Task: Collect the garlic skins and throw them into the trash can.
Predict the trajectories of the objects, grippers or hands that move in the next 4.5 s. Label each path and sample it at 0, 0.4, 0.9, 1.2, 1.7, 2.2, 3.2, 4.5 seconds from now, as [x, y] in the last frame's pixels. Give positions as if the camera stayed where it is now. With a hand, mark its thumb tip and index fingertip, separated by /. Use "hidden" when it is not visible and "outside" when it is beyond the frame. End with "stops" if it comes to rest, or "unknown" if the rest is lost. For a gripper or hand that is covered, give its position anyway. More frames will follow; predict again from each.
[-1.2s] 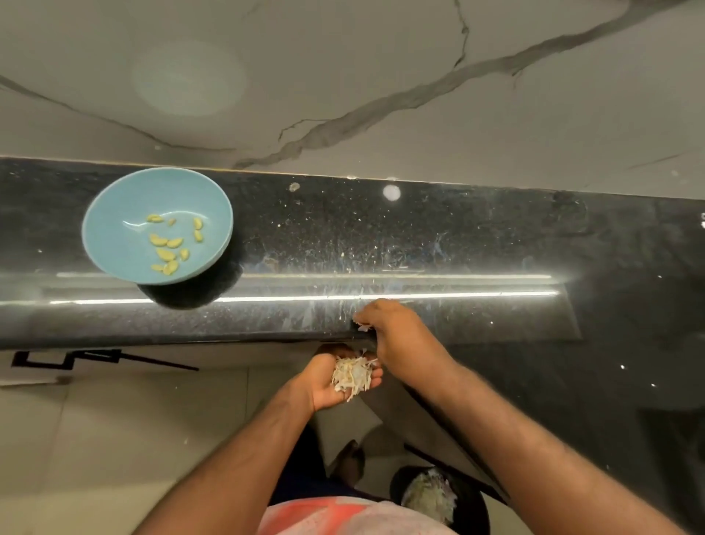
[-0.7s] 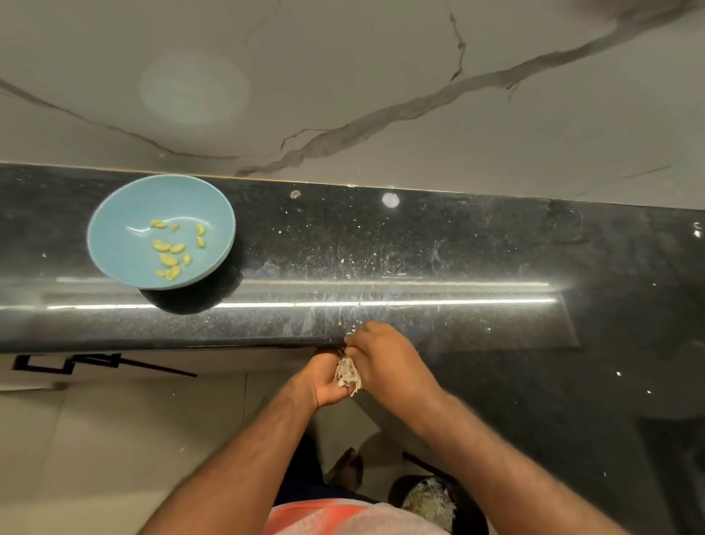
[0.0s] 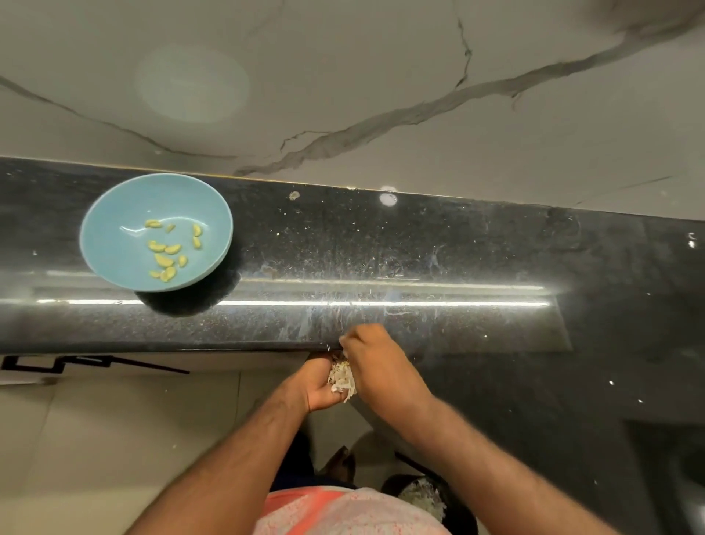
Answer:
bunch of white garlic skins: [343, 378] [347, 380] [345, 379] [343, 380] [344, 380] [339, 382] outside outside
left hand: [350, 356]/[366, 360] [345, 365]/[373, 366] [343, 359]/[370, 367] [350, 355]/[370, 364] [348, 358]/[369, 363] [348, 368]/[364, 367] outside outside
right hand: [353, 357]/[345, 352] [372, 333]/[353, 324] [373, 271]/[357, 267] [382, 244]/[374, 243] [372, 302]/[365, 307] [351, 361]/[346, 357] outside outside

